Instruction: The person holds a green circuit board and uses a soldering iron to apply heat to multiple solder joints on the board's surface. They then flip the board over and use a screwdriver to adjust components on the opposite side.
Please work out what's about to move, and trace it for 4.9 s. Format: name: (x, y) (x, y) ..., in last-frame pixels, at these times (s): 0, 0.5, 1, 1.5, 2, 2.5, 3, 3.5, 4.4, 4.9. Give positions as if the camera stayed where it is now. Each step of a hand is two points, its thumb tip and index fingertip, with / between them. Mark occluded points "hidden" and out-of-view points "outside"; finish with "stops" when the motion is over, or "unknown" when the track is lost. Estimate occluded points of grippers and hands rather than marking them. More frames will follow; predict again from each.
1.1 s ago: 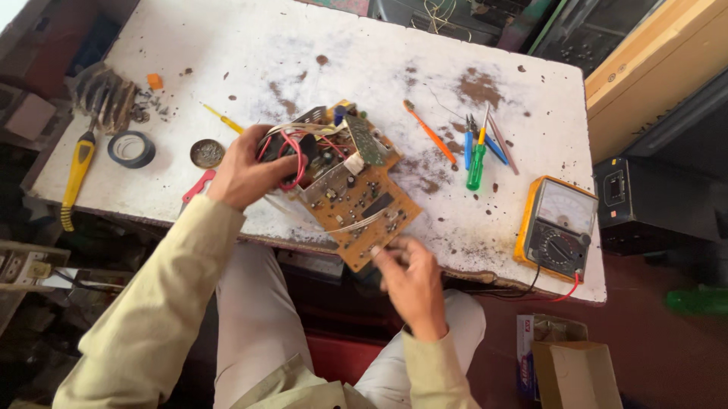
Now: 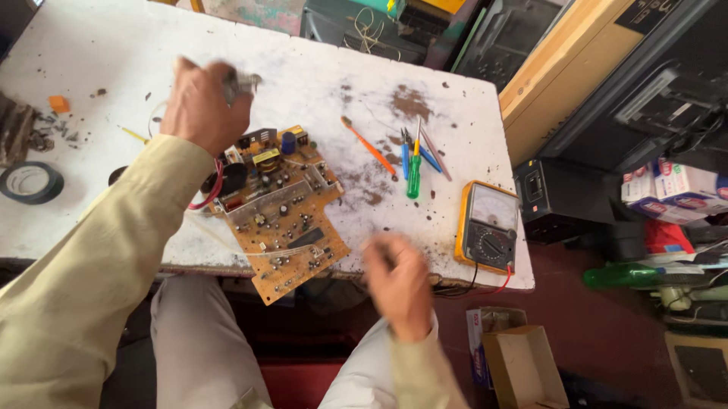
large brown circuit board with red wires: (273, 210) (273, 210) (273, 210) (277, 209) (288, 212) stops
small green circuit board: (237, 84) (234, 113) stops
blue-handled wire cutters: (412, 151) (419, 136) (425, 124) (348, 219) (320, 238) (335, 212) (335, 209) (334, 211) stops
left hand: (262, 95)/(247, 70) (309, 216)/(320, 195) (275, 259)/(269, 227) (275, 229)/(286, 186) (282, 212)/(291, 199) (283, 214)/(294, 198) (294, 205)/(300, 198) (297, 208)/(301, 201) (294, 211)/(296, 204) (305, 203)/(300, 202)
right hand: (370, 242)/(371, 242) (404, 147)/(413, 152) (450, 120)/(449, 130) (370, 205)/(345, 208) (334, 220)/(320, 237) (327, 219)/(339, 216) (328, 215)/(348, 215) (327, 217)/(347, 219) (327, 218)/(353, 220) (330, 218)/(350, 208)

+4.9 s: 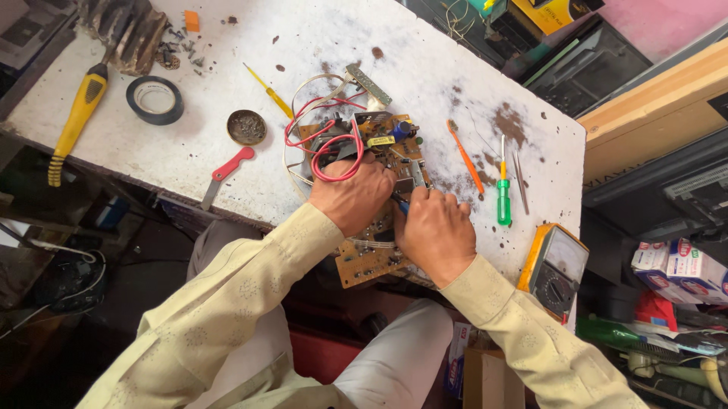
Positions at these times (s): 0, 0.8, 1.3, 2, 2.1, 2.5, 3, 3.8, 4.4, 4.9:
blue-handled wire cutters: (402, 204) (431, 220) (435, 250) (428, 241) (431, 235) (419, 211) (416, 203) stops
left hand: (381, 189)/(377, 187) (401, 230)/(407, 191) (383, 251)/(396, 232) (389, 231)/(406, 209) (382, 216)/(407, 179) (359, 208)/(377, 186) (359, 203)/(374, 191) (362, 200)/(376, 193) (374, 204)/(375, 196) (376, 202)/(380, 194)
right hand: (398, 210)/(421, 207) (428, 238)/(438, 197) (420, 270)/(441, 231) (423, 255)/(421, 253) (427, 246)/(428, 247) (415, 223)/(425, 229) (412, 213)/(426, 228) (413, 215)/(431, 223) (417, 214)/(435, 222) (416, 208)/(439, 216)

